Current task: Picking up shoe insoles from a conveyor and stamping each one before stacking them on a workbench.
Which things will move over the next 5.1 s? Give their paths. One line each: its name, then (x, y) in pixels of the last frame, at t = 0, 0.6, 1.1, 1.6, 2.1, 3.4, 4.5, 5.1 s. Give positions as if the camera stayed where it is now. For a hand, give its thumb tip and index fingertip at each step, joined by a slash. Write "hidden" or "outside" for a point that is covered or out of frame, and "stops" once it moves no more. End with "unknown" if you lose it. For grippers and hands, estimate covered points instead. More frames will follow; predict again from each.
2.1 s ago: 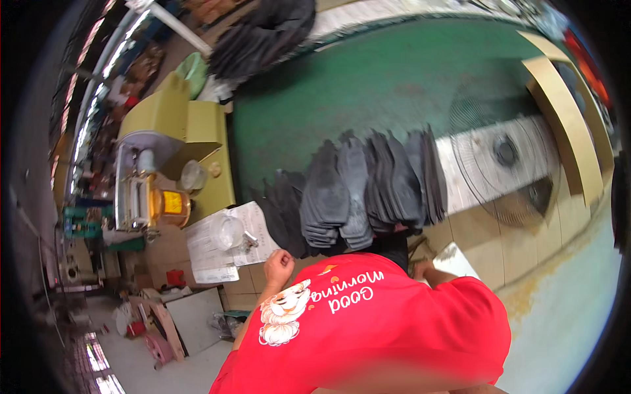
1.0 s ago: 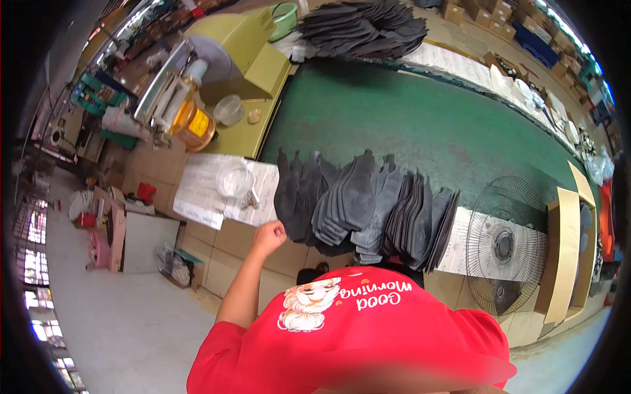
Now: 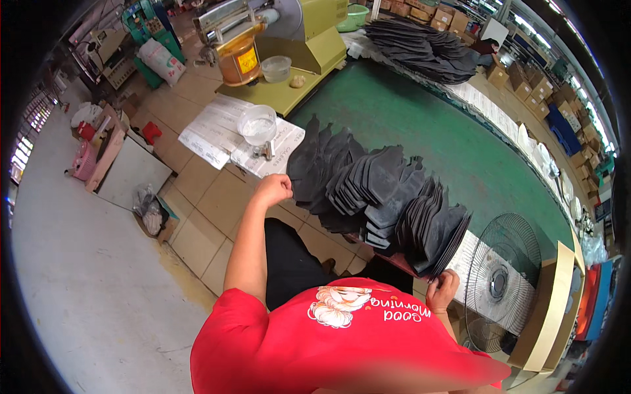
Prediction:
small metal hand roller: (265, 152) (265, 152) (265, 152) (265, 152) (265, 152) (250, 118) (299, 107) (397, 114)
bundle of black insoles: (451, 246) (451, 246) (451, 246) (459, 257) (430, 185) (416, 209) hidden hidden
black insole: hidden hidden hidden hidden hidden hidden (434, 160) (445, 172)
left hand: (290, 196)/(287, 193) (287, 197)/(286, 193) (282, 189)/(281, 189) (280, 190)/(280, 191) (282, 188)/(282, 189) (249, 119)/(240, 117) (289, 105)/(283, 101) (397, 116)/(388, 102)
right hand: (435, 282)/(440, 276) (435, 283)/(447, 270) (454, 274)/(453, 269) (459, 267)/(471, 252) (422, 224)/(432, 198) (415, 204)/(429, 189) (422, 190)/(438, 161) (428, 198)/(442, 163)

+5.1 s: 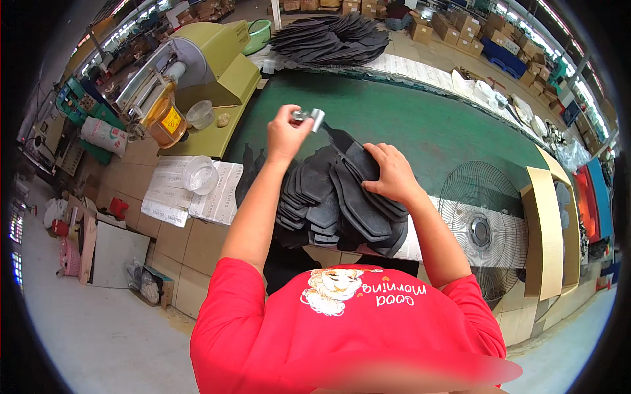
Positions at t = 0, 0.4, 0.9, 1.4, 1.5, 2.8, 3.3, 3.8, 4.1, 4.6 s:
small metal hand roller: (310, 118) (335, 130) (322, 118) (300, 137) (299, 137) (326, 126) (324, 126) (307, 140) (320, 139) (352, 150)
black insole: (357, 160) (366, 161) (370, 158) (454, 173) (457, 183) (475, 178) stops
black insole: hidden hidden hidden hidden hidden (384, 164) (394, 161) (459, 182) stops
black insole: hidden hidden hidden hidden hidden hidden hidden (383, 180) (383, 180) (372, 171)
left hand: (311, 119)/(299, 110) (334, 135)/(325, 120) (318, 120)/(309, 110) (296, 137)/(288, 128) (296, 137)/(288, 128) (326, 124)/(316, 114) (323, 126)/(312, 115) (305, 140)/(295, 129) (318, 140)/(307, 130) (351, 152)/(342, 137)
right hand: (367, 182)/(368, 145) (371, 184)/(371, 148) (380, 186)/(380, 150) (448, 177)/(461, 161) (449, 180)/(460, 170) (362, 169)/(373, 151) (372, 172)/(383, 153) (461, 166)/(475, 165) (374, 167)/(388, 153) (367, 175)/(376, 155)

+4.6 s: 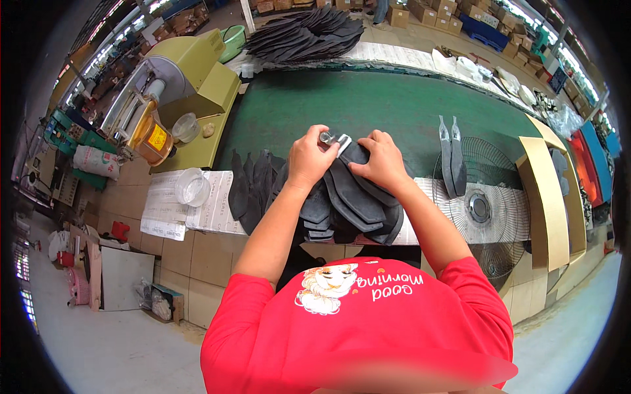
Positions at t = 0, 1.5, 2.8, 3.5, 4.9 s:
small metal hand roller: (336, 142) (307, 146) (337, 145) (280, 145) (333, 146)
black insole: (359, 161) (446, 170) stops
black insole: hidden (362, 171) (360, 161) (469, 161) (459, 157)
black insole: hidden hidden hidden (374, 176) (351, 173)
left hand: (336, 144)/(325, 130) (308, 144)/(295, 134) (327, 143)/(316, 127) (275, 146)/(264, 136) (328, 148)/(318, 131)
right hand: (354, 165)/(362, 144) (356, 171)/(368, 160) (363, 172)/(370, 147) (459, 143)/(471, 145) (353, 177)/(359, 154)

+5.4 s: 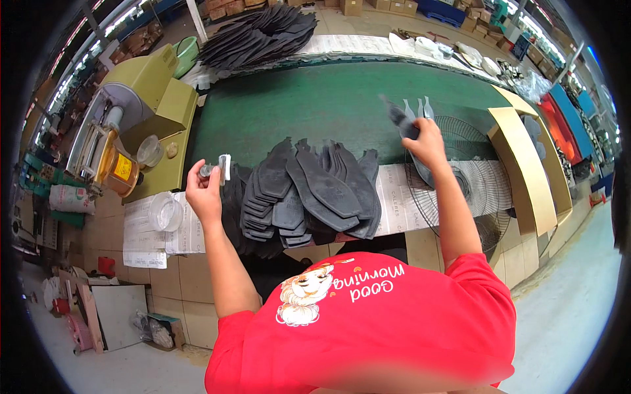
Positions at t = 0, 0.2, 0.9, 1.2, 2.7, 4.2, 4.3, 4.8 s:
small metal hand roller: (218, 168) (192, 188) (160, 203) (149, 205) (235, 154) (263, 153) (270, 153) (245, 136)
black insole: (405, 125) (421, 146) hidden hidden hidden hidden hidden hidden
black insole: (326, 187) (326, 187) (326, 187) (320, 178) (381, 121) (423, 140) stops
black insole: hidden hidden hidden hidden (319, 197) (299, 173) (299, 170) (297, 160)
left hand: (214, 169)/(203, 161) (189, 190)/(177, 185) (161, 206)/(150, 201) (158, 205)/(146, 199) (236, 151)/(225, 144) (262, 153)/(248, 144) (269, 154)/(255, 143) (251, 137)/(236, 129)
right hand: (404, 140)/(413, 125) (416, 139)/(424, 126) (315, 175)/(333, 163) (304, 179)/(330, 169) (378, 139)/(384, 120) (300, 194)/(309, 161) (302, 187)/(307, 152) (311, 183)/(315, 162)

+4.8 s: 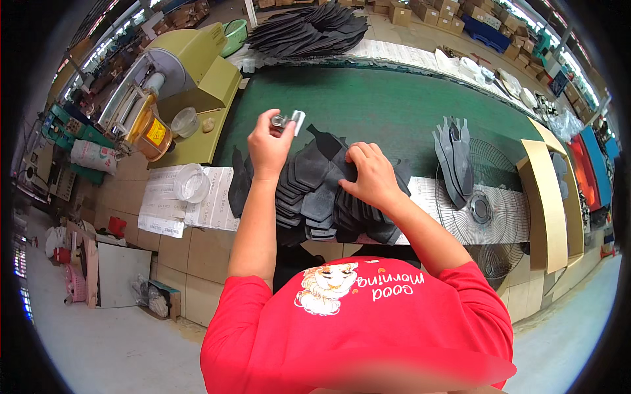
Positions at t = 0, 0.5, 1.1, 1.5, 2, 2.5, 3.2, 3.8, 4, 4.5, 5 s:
small metal hand roller: (290, 122) (290, 123) (277, 150) (288, 145) (258, 149) (245, 157) (256, 144) (280, 129) (247, 118) (263, 123) (257, 147)
black insole: (337, 155) (358, 150) (464, 154) (468, 158) (468, 158) (468, 158) (468, 158) (468, 158) (468, 158) (468, 158) hidden
black insole: (310, 165) (310, 165) (310, 165) (310, 165) (306, 168) (289, 177) (280, 150) (292, 152) (291, 149) (314, 150) (442, 157)
left hand: (295, 125)/(281, 113) (289, 125)/(276, 114) (276, 148)/(266, 139) (287, 143)/(276, 133) (254, 151)/(242, 144) (241, 156)/(230, 151) (253, 145)/(241, 136) (278, 130)/(266, 117) (249, 119)/(234, 110) (262, 123)/(250, 115) (255, 144)/(245, 137)
right hand: (346, 180)/(354, 160) (366, 173)/(375, 155) (450, 131)/(462, 130) (363, 168)/(383, 157) (280, 162)/(307, 150) (296, 211)/(289, 180) (299, 173)/(303, 138) (312, 164)/(307, 139) (322, 172)/(315, 148) (345, 174)/(338, 151) (431, 157)/(437, 139)

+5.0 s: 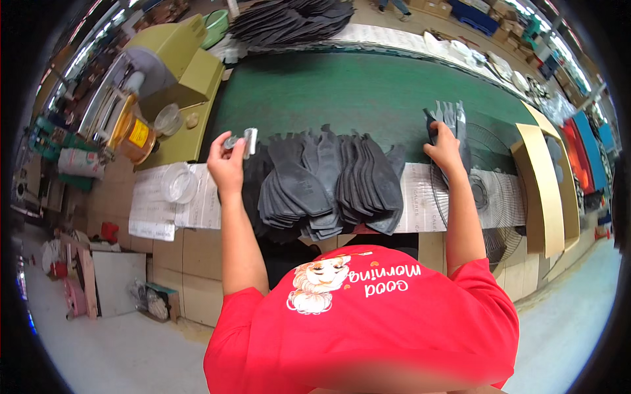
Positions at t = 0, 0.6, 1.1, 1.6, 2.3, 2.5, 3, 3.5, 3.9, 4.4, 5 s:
small metal hand roller: (244, 142) (238, 144) (244, 136) (262, 143) (294, 143) (260, 132) (238, 157) (248, 150) (256, 143) (236, 129) (236, 143)
black insole: (437, 143) (445, 158) (445, 158) (445, 158) (445, 158) (445, 158) hidden hidden hidden hidden hidden
black insole: (301, 182) (277, 158) (277, 151) (300, 157) (316, 162) (318, 158) (436, 151) (439, 163) (439, 163) (439, 163) hidden
black insole: hidden hidden hidden hidden hidden (298, 182) (298, 182) (311, 157) (288, 147) (296, 159) (377, 112)
left hand: (241, 139)/(230, 132) (237, 143)/(224, 134) (241, 138)/(226, 128) (262, 144)/(249, 133) (288, 142)/(276, 128) (261, 130)/(249, 123) (234, 153)/(226, 148) (245, 147)/(235, 140) (256, 145)/(242, 134) (241, 130)/(226, 122) (235, 143)/(225, 135)
right hand: (424, 143)/(430, 123) (284, 184)/(288, 150) (296, 173)/(284, 147) (320, 173)/(308, 147) (335, 175)/(325, 152) (350, 178)/(340, 155) (447, 171)/(444, 152) (306, 169)/(315, 145) (316, 168)/(308, 128) (334, 181)/(316, 147) (394, 146)/(392, 114)

